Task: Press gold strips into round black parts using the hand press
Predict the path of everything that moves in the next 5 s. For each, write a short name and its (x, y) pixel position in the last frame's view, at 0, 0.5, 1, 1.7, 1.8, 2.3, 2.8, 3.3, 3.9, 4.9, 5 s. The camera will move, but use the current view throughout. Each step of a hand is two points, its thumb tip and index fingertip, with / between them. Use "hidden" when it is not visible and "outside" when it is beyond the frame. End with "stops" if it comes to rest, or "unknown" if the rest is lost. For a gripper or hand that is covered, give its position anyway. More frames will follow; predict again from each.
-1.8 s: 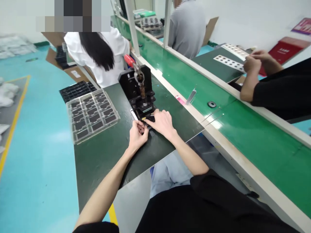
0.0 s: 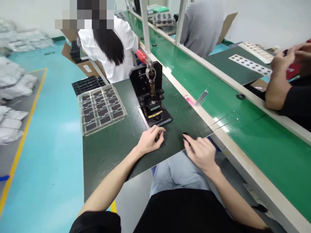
round black part: (186, 135) (163, 136) (164, 138) (166, 141) stops
left hand: (161, 134)/(165, 132) (169, 137)/(166, 130) (173, 147)/(177, 141) (174, 145)/(172, 135) (174, 145)/(172, 134) (175, 145)/(171, 133) (175, 145)/(170, 132) (176, 145)/(169, 134) (172, 146)/(170, 131) stops
right hand: (187, 141)/(183, 135) (188, 115)/(178, 116) (158, 111)/(159, 115) (158, 111)/(160, 115) (163, 109)/(166, 114) (172, 133)/(175, 138) (173, 134)/(176, 140) (182, 124)/(183, 129) (180, 128)/(178, 126) (173, 131)/(171, 133) (173, 132)/(171, 134)

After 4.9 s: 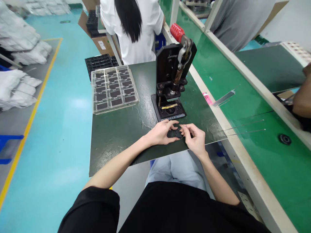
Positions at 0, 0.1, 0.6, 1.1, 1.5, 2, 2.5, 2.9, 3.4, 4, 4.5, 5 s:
round black part: (176, 133) (176, 133) (177, 133) (180, 132) (177, 113) (173, 109) (171, 109) (171, 109) (171, 109) (171, 109) (171, 110) (262, 139)
red-handled press lever: (177, 32) (177, 32) (177, 32) (177, 32) (177, 32) (177, 32) (177, 33) (205, 3) (189, 83) (177, 33) (175, 29) (175, 29)
left hand: (178, 140)/(179, 124) (178, 140)/(179, 123) (178, 139)/(178, 125) (180, 137)/(176, 121) (168, 119)/(169, 118) (169, 121)/(170, 120) (171, 125)/(171, 125) (171, 125)/(171, 125) (171, 125)/(171, 124) (170, 125)/(171, 124) (172, 131)/(172, 132) (170, 130)/(172, 129)
right hand: (183, 127)/(180, 129) (183, 127)/(180, 130) (190, 124)/(186, 129) (180, 138)/(181, 127) (177, 119)/(177, 110) (180, 112)/(180, 106) (166, 21)/(187, 39) (188, 7)/outside (179, 92)/(180, 82) (190, 14)/(188, 45) (162, 109)/(172, 109) (229, 139)/(228, 135)

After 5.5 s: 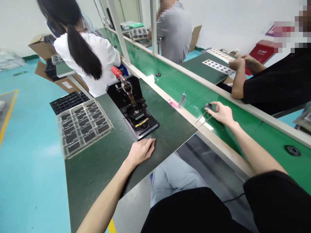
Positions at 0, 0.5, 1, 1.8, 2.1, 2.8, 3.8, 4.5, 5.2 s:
round black part: (209, 106) (207, 71) stops
round black part: (158, 74) (158, 74) (158, 74) (158, 74) (158, 74) (158, 74) (158, 74) (158, 74) (178, 88)
right hand: (205, 109)/(212, 106) (217, 109)/(217, 112) (223, 104)/(214, 110) (195, 122)/(197, 123) (197, 121)/(199, 123) (199, 118)/(202, 121) (193, 121)/(197, 124) (192, 121)/(196, 123) (176, 94)/(173, 88)

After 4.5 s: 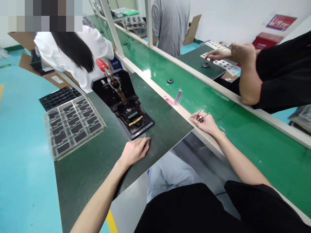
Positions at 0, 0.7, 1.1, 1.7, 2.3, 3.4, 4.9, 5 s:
round black part: (170, 81) (173, 84) (189, 88) (202, 101) (149, 145) (143, 147) (137, 152) (134, 155)
left hand: (147, 142)/(149, 140) (146, 142)/(148, 140) (147, 142)/(149, 140) (147, 142)/(150, 140) (152, 145)/(152, 136) (157, 145)/(150, 136) (162, 145)/(155, 136) (161, 146)/(158, 138)
right hand: (188, 119)/(192, 121) (172, 90)/(169, 84) (184, 98)/(184, 96) (196, 103)/(199, 100) (165, 148)/(153, 142) (195, 116)/(195, 118) (153, 119)/(154, 118) (147, 118)/(150, 118)

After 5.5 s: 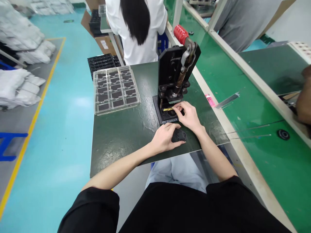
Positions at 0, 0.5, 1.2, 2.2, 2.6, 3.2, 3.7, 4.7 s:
right hand: (172, 107)/(173, 111) (171, 106)/(171, 110) (184, 124)/(184, 127) (182, 130)/(183, 137) (182, 129)/(185, 135) (181, 130)/(184, 136) (195, 126)/(202, 115) (185, 127)/(185, 131)

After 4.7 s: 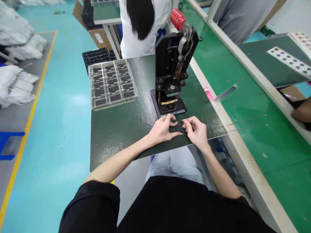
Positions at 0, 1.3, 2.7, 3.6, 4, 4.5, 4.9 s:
round black part: (178, 128) (181, 128) (171, 106) (171, 106) (171, 106) (168, 103) (167, 102)
left hand: (182, 135)/(175, 122) (167, 113)/(165, 108) (169, 113)/(159, 105) (169, 113)/(157, 105) (166, 113)/(156, 107) (162, 111)/(155, 106) (161, 111)/(155, 105)
right hand: (184, 121)/(184, 125) (181, 133)/(181, 124) outside/(178, 24) unknown

